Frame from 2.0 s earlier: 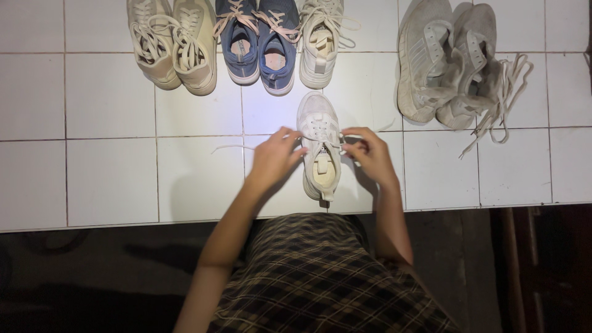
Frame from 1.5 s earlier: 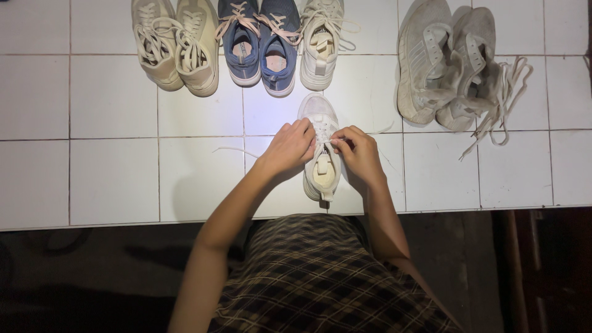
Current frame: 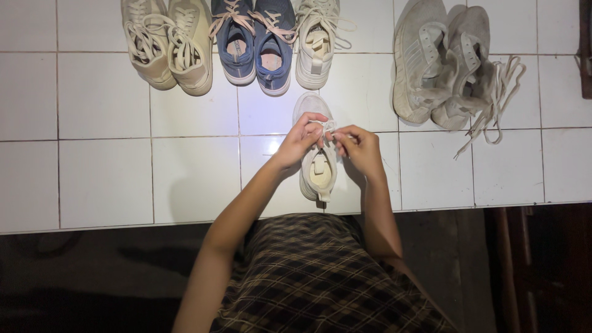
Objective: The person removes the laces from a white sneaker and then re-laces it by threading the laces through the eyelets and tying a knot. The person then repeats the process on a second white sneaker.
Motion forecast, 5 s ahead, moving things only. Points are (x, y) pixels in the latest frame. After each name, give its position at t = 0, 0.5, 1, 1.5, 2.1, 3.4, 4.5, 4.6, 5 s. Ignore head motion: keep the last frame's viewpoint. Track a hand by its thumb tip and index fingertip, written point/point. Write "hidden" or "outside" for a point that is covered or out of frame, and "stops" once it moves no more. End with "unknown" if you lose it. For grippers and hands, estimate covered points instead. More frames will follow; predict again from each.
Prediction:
white sneaker with heel tab: (316, 150) (316, 150) (316, 150) (329, 154) (371, 70) (426, 102) stops
worn gray-white striped sneaker: (419, 61) (419, 61) (419, 61) (419, 61) (419, 61) (360, 145) (390, 180) stops
white shoelace: (491, 106) (491, 106) (491, 106) (491, 106) (491, 106) (491, 106) (486, 128) (508, 141) (503, 210)
white shoelace: (327, 132) (326, 137) (318, 143) (360, 55) stops
left hand: (323, 131)/(326, 117) (318, 139)/(310, 129) (297, 143)/(290, 142) (321, 98)/(323, 61) (330, 101)/(338, 62) (360, 161)/(372, 150) (414, 170)/(437, 153) (421, 173)/(445, 154) (416, 148)/(424, 149)
right hand: (337, 135)/(334, 134) (348, 129)/(348, 127) (350, 140)/(352, 141) (344, 195)/(342, 188) (377, 117)/(371, 109) (343, 199)/(341, 190) (429, 164)/(428, 158) (431, 173)/(431, 167) (532, 240)/(533, 254)

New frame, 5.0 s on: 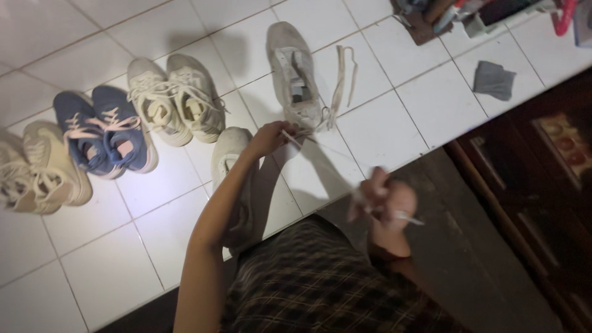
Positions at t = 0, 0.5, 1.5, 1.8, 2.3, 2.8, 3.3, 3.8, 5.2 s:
worn gray-white striped sneaker: (236, 185) (237, 185) (199, 195) stops
white shoelace: (328, 162) (263, 150) (98, 292) (57, 291) (192, 169) (218, 193) (225, 192) (234, 192) (230, 205)
left hand: (286, 135)/(295, 133) (254, 156)/(258, 138) (199, 197)/(196, 196) (201, 198)/(199, 197) (206, 198)/(201, 196) (217, 176)/(211, 169) (216, 172)/(207, 168) (210, 168)/(204, 169) (205, 167)/(202, 166)
right hand: (361, 178)/(365, 191) (274, 144)/(271, 146) (212, 293)/(202, 292) (188, 296)/(180, 291) (216, 124)/(214, 119) (213, 159)/(213, 156) (216, 161)/(213, 158) (221, 161)/(220, 157) (216, 171)/(209, 152)

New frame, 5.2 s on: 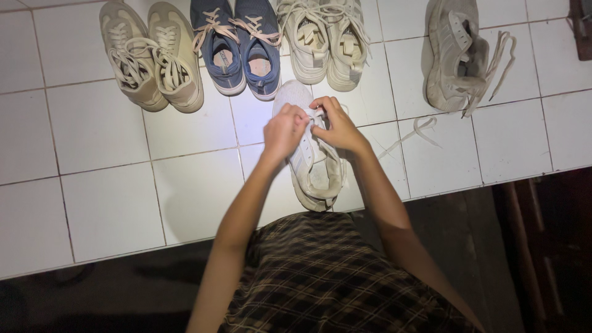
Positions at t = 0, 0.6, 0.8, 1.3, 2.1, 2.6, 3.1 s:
white shoelace: (346, 166) (293, 109) (329, 107) (365, 112) (375, 110) (374, 110) (371, 113)
left hand: (307, 121)/(304, 119) (215, 80)/(198, 56) (321, 101)/(316, 94) (325, 153)/(292, 121) (291, 151)/(285, 125) (293, 152)/(289, 124) (291, 124)/(288, 122)
right hand: (314, 128)/(313, 107) (317, 122)/(322, 106) (338, 111)/(345, 82) (467, 90)/(478, 83) (305, 123)/(305, 120) (301, 121)/(303, 121) (299, 124)/(304, 119)

